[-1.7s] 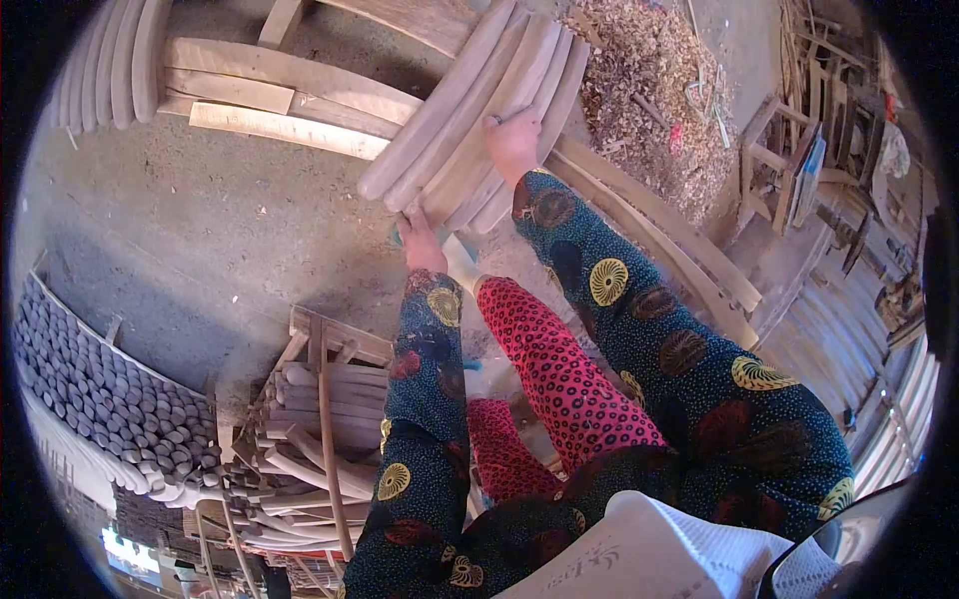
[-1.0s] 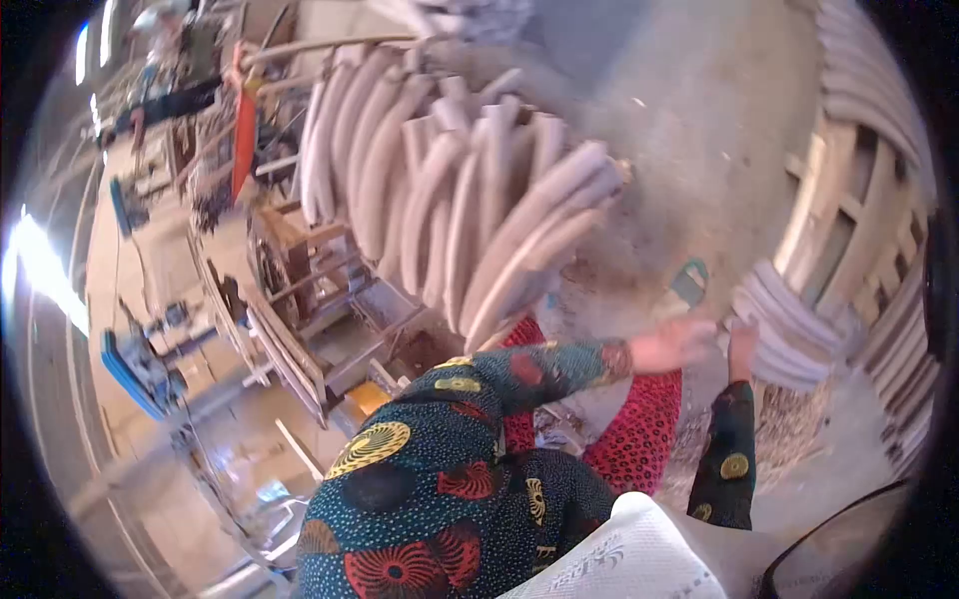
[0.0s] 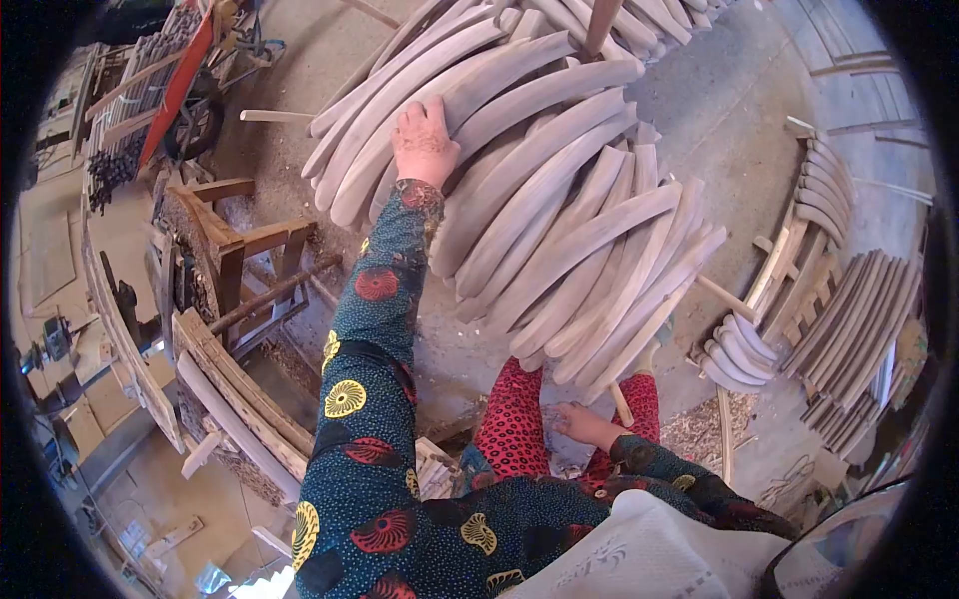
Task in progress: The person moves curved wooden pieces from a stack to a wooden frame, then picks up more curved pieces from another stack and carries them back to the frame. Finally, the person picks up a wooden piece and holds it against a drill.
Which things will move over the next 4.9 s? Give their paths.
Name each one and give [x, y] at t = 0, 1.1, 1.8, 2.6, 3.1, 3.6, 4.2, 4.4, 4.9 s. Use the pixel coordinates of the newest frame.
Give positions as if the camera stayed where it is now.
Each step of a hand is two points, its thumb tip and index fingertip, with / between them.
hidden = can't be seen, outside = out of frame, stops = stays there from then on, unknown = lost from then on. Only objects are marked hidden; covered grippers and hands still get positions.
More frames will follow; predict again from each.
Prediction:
curved wooden piece: [457, 93] [607, 283] [651, 294] [771, 326] [774, 352] [799, 349] [792, 354] [783, 356] [756, 352]
curved wooden piece: [521, 102] [548, 138] [530, 123] [758, 272] [781, 312] [802, 320] [797, 344] [786, 350] [766, 343]
left hand: [446, 141]/[437, 104] [525, 182]/[507, 151] [532, 190]/[510, 168] [762, 330]/[749, 306] [781, 362]/[774, 330] [806, 343]/[796, 322] [795, 340]/[783, 335] [785, 344]/[776, 334] [760, 323]/[751, 319]
right hand: [554, 430]/[553, 407] [567, 312]/[558, 303] [607, 325]/[609, 305] [750, 367]/[768, 347] [765, 379]/[772, 348] [790, 373]/[789, 362] [802, 360]/[794, 352] [794, 356]/[785, 350] [770, 352]/[762, 354]

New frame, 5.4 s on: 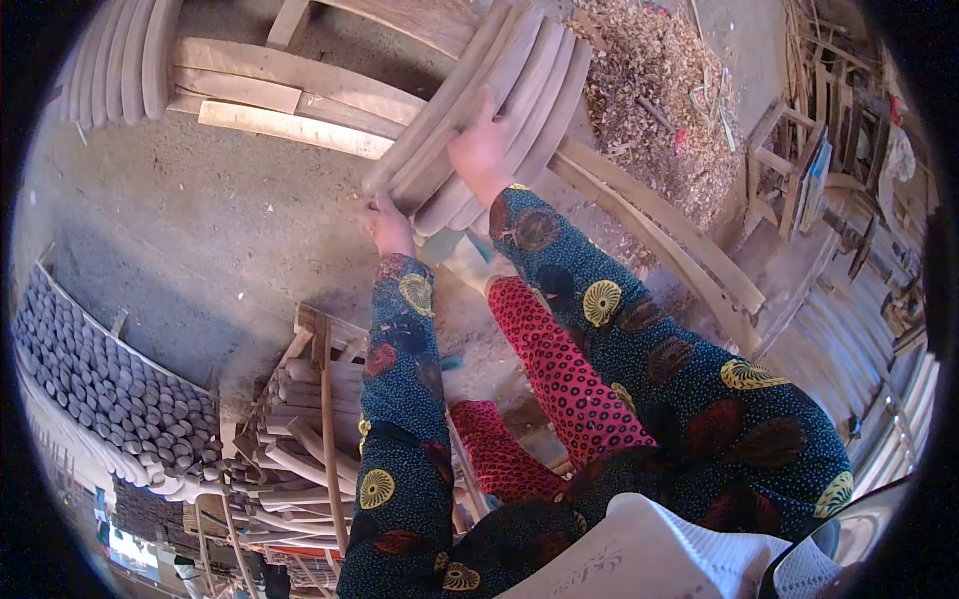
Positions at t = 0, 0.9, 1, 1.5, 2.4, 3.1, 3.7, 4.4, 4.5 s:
curved wooden piece: [468, 123] [454, 140] stops
curved wooden piece: [444, 105] [420, 140] stops
curved wooden piece: hidden hidden hidden [322, 585] outside [385, 177] [390, 117] [386, 130] [383, 134]
left hand: [381, 194]/[372, 199] [393, 308]/[386, 298] [427, 351]/[416, 341] [358, 581]/[345, 575] [440, 596]/[407, 577] [346, 264]/[334, 241] [350, 166]/[340, 166] [375, 188]/[361, 183] [376, 185]/[366, 181]
right hand: [452, 129]/[491, 92] [426, 228]/[419, 191] [427, 305]/[409, 275] [466, 472]/[458, 455] outside/[412, 586] [382, 145]/[416, 99] [399, 82]/[420, 56] [400, 102]/[419, 67] [398, 104]/[416, 75]

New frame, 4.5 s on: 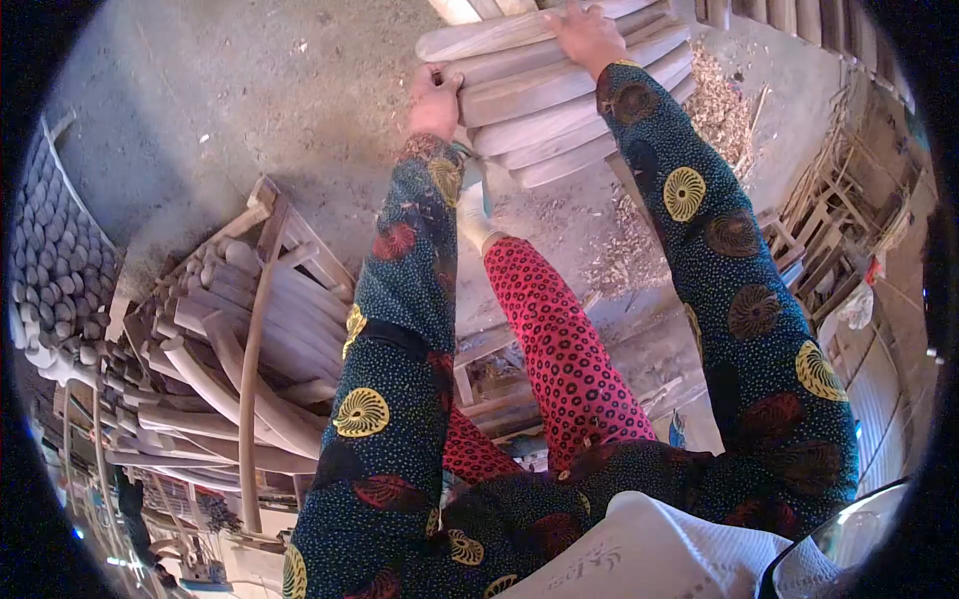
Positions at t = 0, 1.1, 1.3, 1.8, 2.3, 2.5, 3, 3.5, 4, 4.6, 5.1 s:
pair of curved wooden pieces: hidden [173, 452] [173, 452] [162, 452] [157, 452] [160, 459] [243, 538] [337, 549] [531, 312] [569, 49] [560, 25]
left hand: [463, 74]/[448, 67] [280, 585]/[263, 584] [208, 515]/[195, 519] [190, 474]/[164, 479] [186, 474]/[160, 476] [187, 484]/[161, 485] [287, 582]/[257, 552] [368, 596]/[376, 571] [398, 473]/[390, 425] [468, 38]/[456, 43] [432, 10]/[408, 10]
right hand: [545, 17]/[570, 7] [440, 375]/[434, 354] [452, 419]/[453, 401] [400, 492]/[397, 472] [397, 490]/[391, 470] [397, 493]/[391, 472] [296, 578]/[282, 555] [355, 597]/[340, 574] [608, 325]/[574, 257] [633, 9]/[631, 31] [620, 29]/[637, 11]

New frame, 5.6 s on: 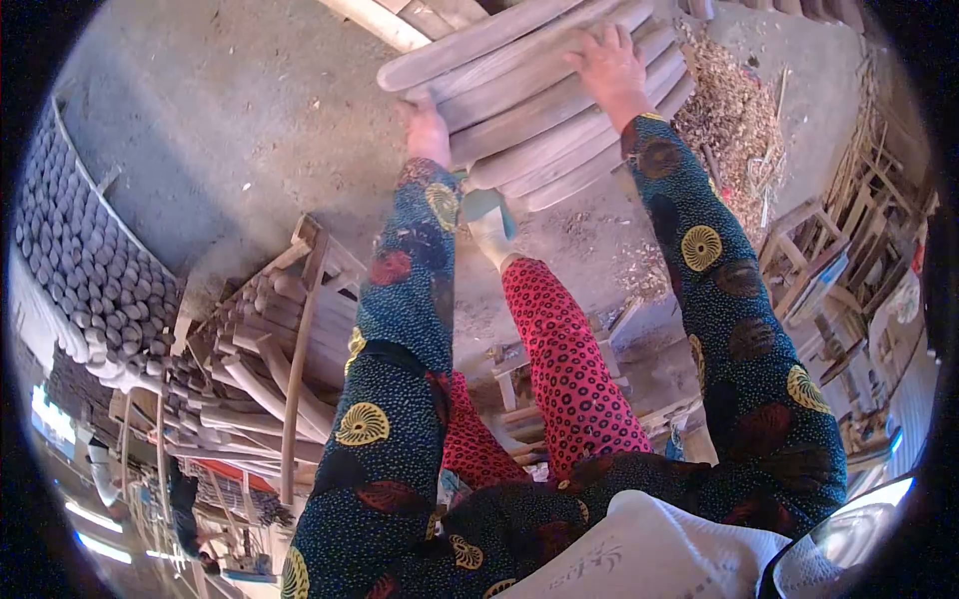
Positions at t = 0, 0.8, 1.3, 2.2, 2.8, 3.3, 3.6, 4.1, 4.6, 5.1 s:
pair of curved wooden pieces: [512, 67] [537, 39] [537, 39] [537, 39] [537, 39] [537, 39] [537, 39] [537, 39] hidden hidden
curved wooden piece: hidden hidden [225, 478] [215, 486] outside [306, 598] [389, 457] [496, 72] [520, 23] [512, 31]
curved wooden piece: hidden hidden hidden [203, 482] [266, 582] [308, 539] [461, 364] [579, 124] [571, 101] [536, 73]
left hand: [417, 88]/[403, 95] [367, 540]/[357, 520] [240, 475]/[229, 479] [210, 489]/[195, 491] outside outside/[250, 588] [374, 505]/[346, 450] [445, 173]/[410, 130] [501, 54]/[482, 20] [483, 38]/[490, 16]
right hand: [566, 56]/[581, 34] [444, 338]/[436, 314] [474, 448]/[469, 429] [431, 482]/[425, 466] [319, 587]/[284, 568] [365, 593]/[336, 559] [408, 504]/[386, 458] [554, 150]/[579, 128] [570, 95]/[594, 86] [523, 62]/[555, 41]

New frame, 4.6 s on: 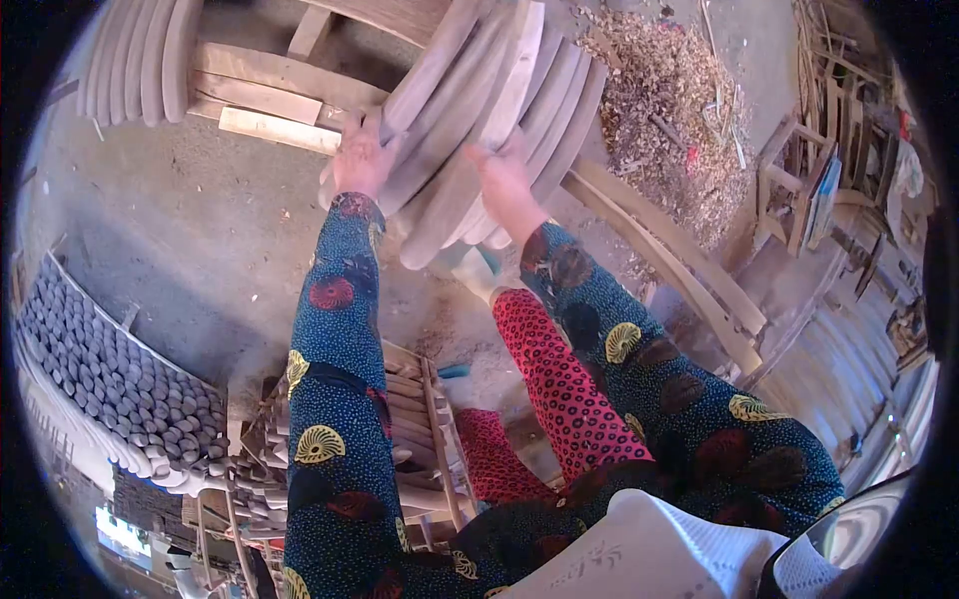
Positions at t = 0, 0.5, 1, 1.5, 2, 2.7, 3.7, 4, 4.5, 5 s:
curved wooden piece: [408, 97] [407, 104] [393, 126] [395, 152] [399, 146] [424, 122] stops
curved wooden piece: [487, 142] [456, 123] [435, 144] [427, 159] [427, 160] [451, 140] stops
curved wooden piece: hidden hidden hidden hidden hidden hidden [319, 574] [305, 541] [324, 553] [376, 573]
left hand: [402, 133]/[377, 108] [386, 122]/[386, 98] [316, 153]/[292, 151] [360, 206]/[352, 206] [299, 190]/[287, 192] [312, 191]/[303, 195] [335, 565]/[322, 567] [327, 539]/[318, 538] [349, 557]/[345, 552] [317, 546]/[307, 549]
right hand: [469, 147]/[494, 124] [435, 122]/[456, 89] [429, 117]/[468, 85] [423, 141]/[416, 86] [384, 118]/[380, 73] [381, 100]/[381, 62] [498, 461]/[488, 445] [495, 491]/[487, 475] [421, 566]/[415, 553] [396, 566]/[393, 556]

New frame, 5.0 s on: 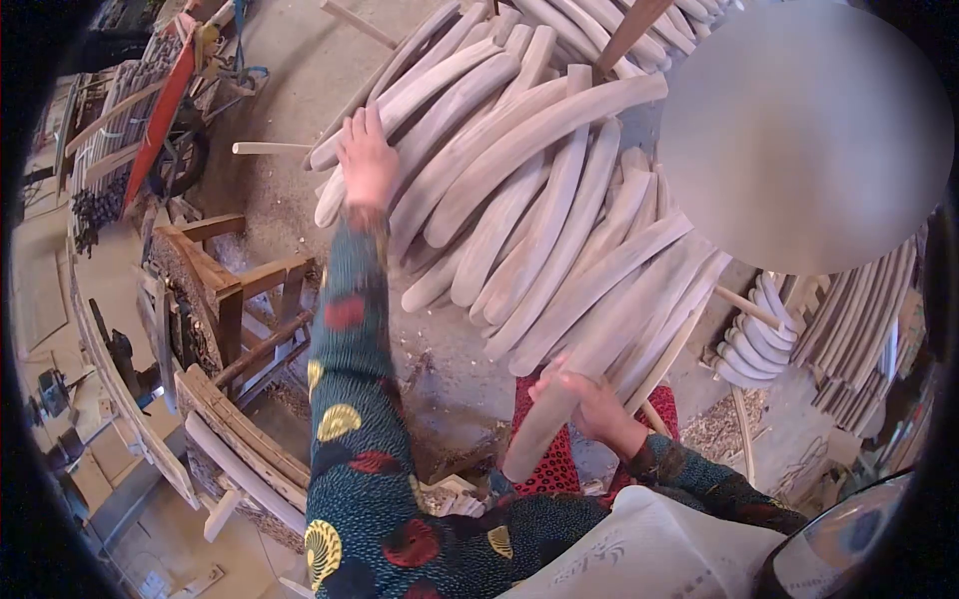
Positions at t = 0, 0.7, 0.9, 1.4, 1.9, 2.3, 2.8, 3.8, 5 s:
curved wooden piece: [599, 344] [713, 370] [818, 386] [817, 371] [794, 346] stops
curved wooden piece: [397, 108] [404, 404] [772, 429] [815, 330] [783, 323] [778, 325] [773, 314] [778, 321] [776, 322]
left hand: [379, 144]/[377, 115] [467, 410]/[433, 359] [758, 486]/[737, 457] [813, 353]/[813, 331] [781, 329]/[788, 317] [777, 329]/[786, 321] [753, 292]/[736, 290] [784, 322]/[789, 307] [778, 331]/[787, 319]
right hand: [564, 379]/[554, 365] [663, 456]/[642, 427] [779, 448]/[766, 427] [800, 362]/[791, 361] [780, 333]/[772, 344] [777, 332]/[773, 346] [771, 350]/[780, 353] [759, 353]/[762, 367] [762, 355]/[766, 368]

